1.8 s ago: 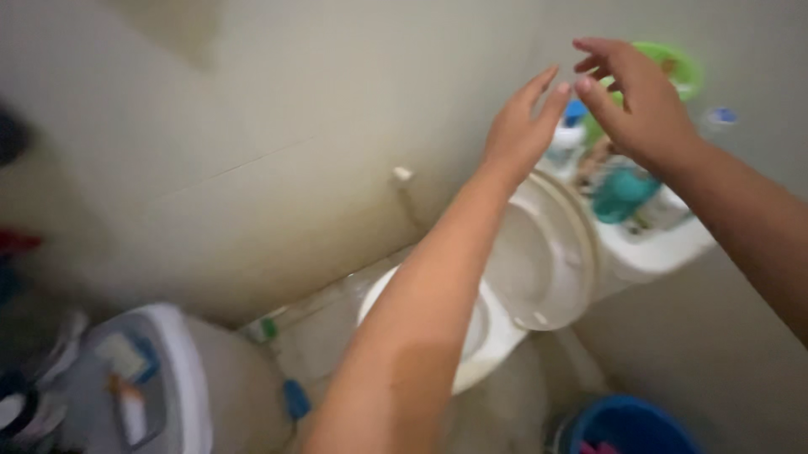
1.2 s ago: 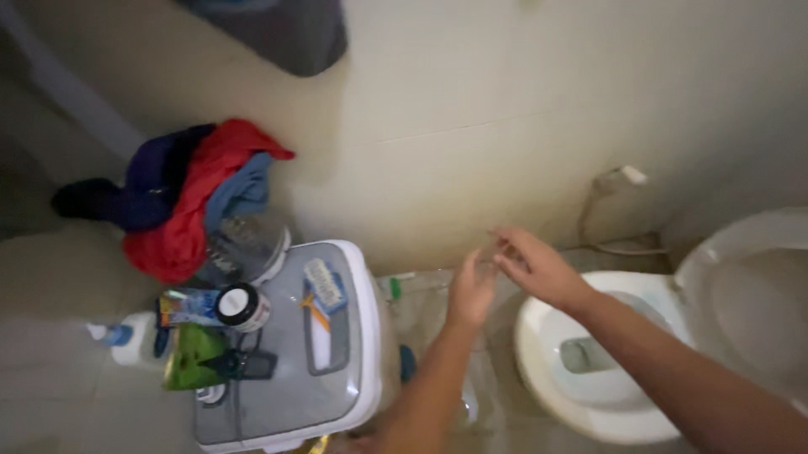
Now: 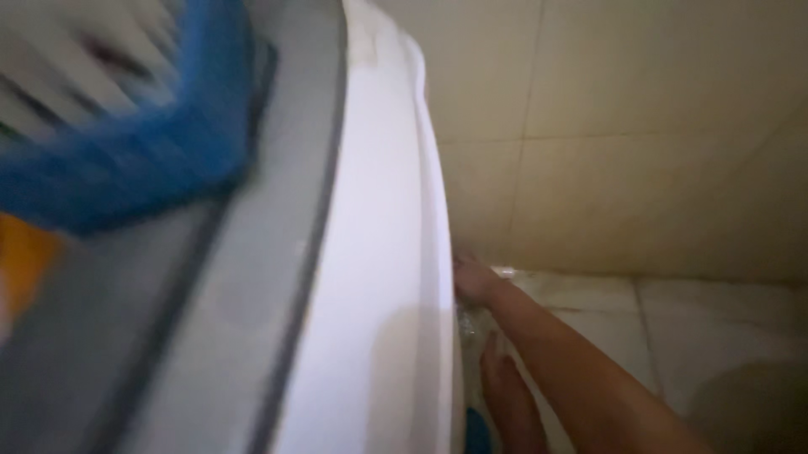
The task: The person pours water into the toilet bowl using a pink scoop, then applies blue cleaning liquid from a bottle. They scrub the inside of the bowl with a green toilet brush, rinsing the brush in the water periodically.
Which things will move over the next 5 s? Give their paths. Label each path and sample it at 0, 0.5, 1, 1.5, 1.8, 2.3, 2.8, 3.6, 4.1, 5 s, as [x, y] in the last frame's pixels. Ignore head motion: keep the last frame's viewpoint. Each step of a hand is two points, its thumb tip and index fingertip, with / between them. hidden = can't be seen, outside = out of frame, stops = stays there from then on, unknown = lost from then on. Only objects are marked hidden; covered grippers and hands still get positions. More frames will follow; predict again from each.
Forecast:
green toilet brush: [501, 309] [557, 318] [551, 333] [608, 312] [573, 325] outside hidden outside outside outside
left hand: [487, 361]/[473, 345] [489, 358]/[477, 343] [505, 382]/[495, 369] [546, 274]/[571, 293] [651, 307]/[679, 353] outside unknown
right hand: [444, 287]/[435, 273] [465, 313]/[467, 308] [498, 316]/[501, 317] [594, 323]/[590, 316] [661, 365]/[630, 324] outside unknown

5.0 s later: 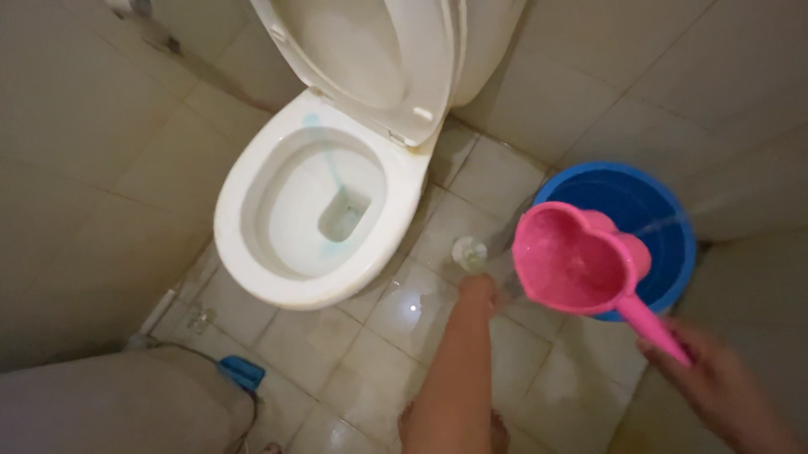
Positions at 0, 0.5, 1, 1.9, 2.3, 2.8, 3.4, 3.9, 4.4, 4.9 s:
green toilet brush: [472, 264] [462, 260] [450, 266] [464, 253] [504, 251] [485, 223] [355, 236] [329, 238] [319, 233] [366, 246]
pink plastic scoop: [587, 267] [560, 218] [547, 223] [599, 223] [566, 230] stops
left hand: [492, 298]/[488, 296] [466, 295]/[458, 295] [466, 294]/[460, 288] [473, 268]/[470, 273] [530, 281]/[519, 277] [500, 267]/[477, 263] [371, 289]/[367, 279] [275, 268]/[268, 245] [319, 188]/[304, 156] [308, 177]/[297, 167]
right hand: [647, 347]/[647, 337] [576, 283]/[597, 272] [593, 309]/[612, 283] [601, 243]/[617, 250] [523, 265]/[511, 284] [517, 277]/[504, 274] [426, 280]/[418, 256] [365, 253]/[361, 250] [352, 265]/[362, 266] [375, 250]/[379, 250]

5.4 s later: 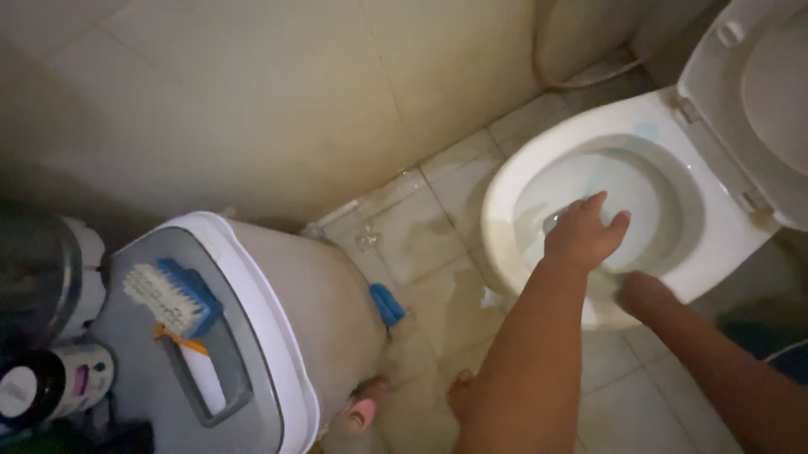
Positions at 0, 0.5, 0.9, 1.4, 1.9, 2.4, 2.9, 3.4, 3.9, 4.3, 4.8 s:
green toilet brush: [603, 280] [620, 251] [616, 257] [567, 216] [608, 197] [585, 220] [588, 207] [614, 209] [641, 257] [632, 244] [630, 252]
left hand: [627, 217]/[601, 192] [560, 204]/[551, 187] [536, 197]/[530, 181] [541, 186]/[538, 170] [549, 195]/[545, 179] [558, 185]/[554, 168] [555, 188]/[550, 171] [562, 198]/[560, 181] [554, 204]/[551, 185] [544, 208]/[540, 191] [549, 208]/[547, 190]
right hand: [614, 294]/[603, 278] [634, 285]/[634, 281] [625, 296]/[620, 288] [586, 248]/[576, 251] [612, 236]/[607, 229] [600, 247]/[597, 248] [595, 234]/[596, 239] [663, 247]/[645, 221] [674, 295]/[657, 283] [661, 297]/[645, 279] [645, 301]/[639, 283]

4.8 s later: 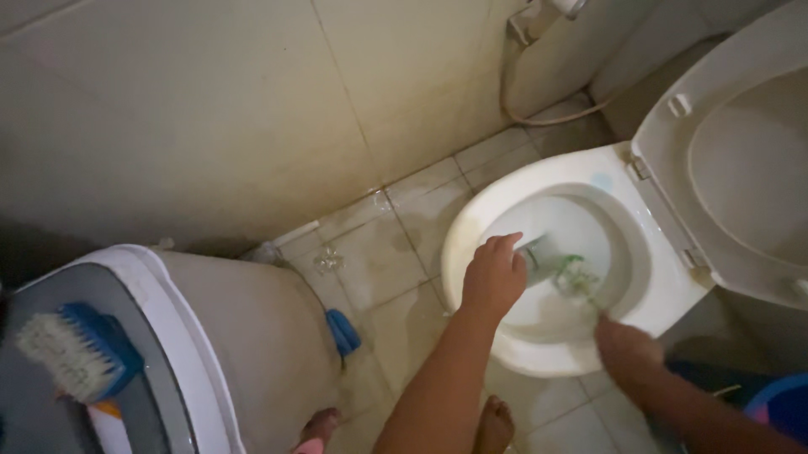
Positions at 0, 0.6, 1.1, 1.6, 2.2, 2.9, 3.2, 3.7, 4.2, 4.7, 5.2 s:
green toilet brush: [588, 294] [515, 317] [505, 315] [518, 335] [547, 362] [552, 381] [539, 400] [519, 362] [501, 326] [532, 216] [520, 230]
left hand: [517, 256]/[516, 236] [520, 250]/[517, 231] [530, 251]/[528, 231] [528, 256]/[526, 236] [523, 278]/[524, 253] [535, 308]/[523, 274] [553, 309]/[541, 272] [526, 311]/[512, 275] [484, 273]/[479, 245] [485, 291]/[487, 267] [457, 251]/[460, 226]
right hand: [599, 343]/[595, 324] [553, 346]/[546, 335] [526, 334]/[517, 322] [555, 362]/[539, 347] [597, 452]/[589, 418] outside/[587, 422] outside/[592, 441] [597, 442]/[575, 402] [556, 392]/[536, 356] [566, 273]/[552, 243] [569, 296]/[553, 266]

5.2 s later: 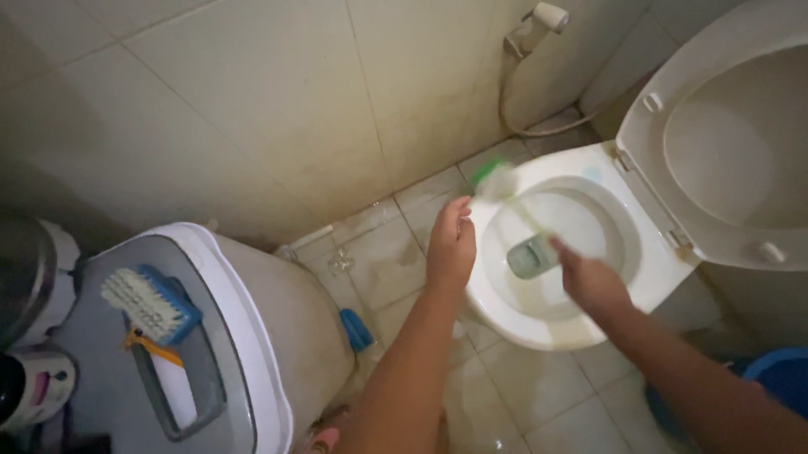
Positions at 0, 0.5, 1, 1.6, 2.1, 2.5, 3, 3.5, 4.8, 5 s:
green toilet brush: [521, 212] [491, 274] [508, 293] [471, 265] [474, 231] [500, 204] [571, 192] [600, 171] [604, 186] [604, 191]
left hand: [466, 223]/[467, 201] [461, 211]/[465, 193] [455, 245]/[455, 221] [548, 280]/[533, 246] [463, 274]/[447, 253] [459, 281]/[449, 263] [489, 264]/[481, 244] [517, 244]/[515, 224] [550, 239]/[546, 221] [556, 241]/[551, 220]
right hand: [569, 270]/[552, 244] [549, 308]/[532, 283] [555, 350]/[547, 331] [536, 325]/[531, 316] [531, 273]/[511, 253] [538, 248]/[526, 230] [609, 248]/[604, 231] [626, 219]/[622, 204] [695, 205]/[654, 192] [702, 208]/[662, 198]

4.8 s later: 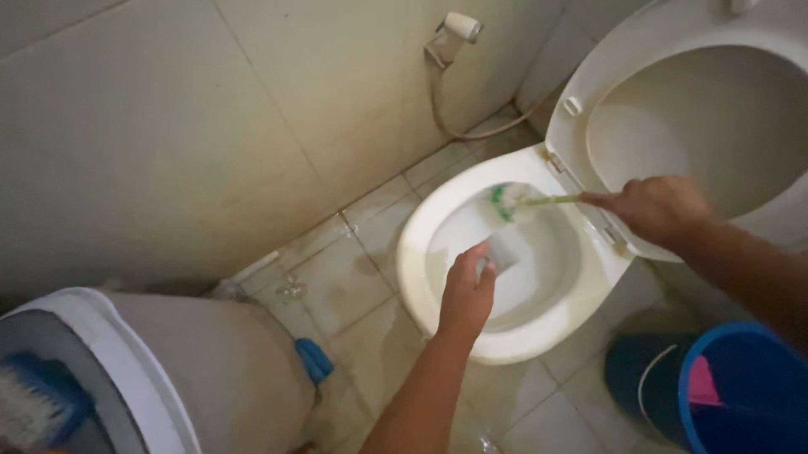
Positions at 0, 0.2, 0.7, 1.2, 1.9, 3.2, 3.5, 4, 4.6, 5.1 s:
green toilet brush: [540, 201] [542, 205] [569, 189] [588, 246] [627, 303] [559, 393] [473, 361] [461, 374] [431, 345] [529, 384]
left hand: [492, 266]/[486, 246] [498, 268]/[491, 245] [487, 264]/[480, 242] [495, 273]/[489, 251] [527, 316]/[519, 292] [441, 331]/[431, 305] [418, 339]/[408, 312] [385, 365]/[375, 338] [385, 360]/[371, 331] [412, 350]/[398, 322]
right hand: [628, 215]/[588, 203] [634, 217]/[597, 208] [618, 247]/[606, 222] [637, 323]/[629, 293] [656, 382]/[654, 356] outside/[604, 437] [552, 433]/[529, 398] [554, 353]/[500, 348] [536, 317]/[483, 321] [619, 356]/[563, 346]

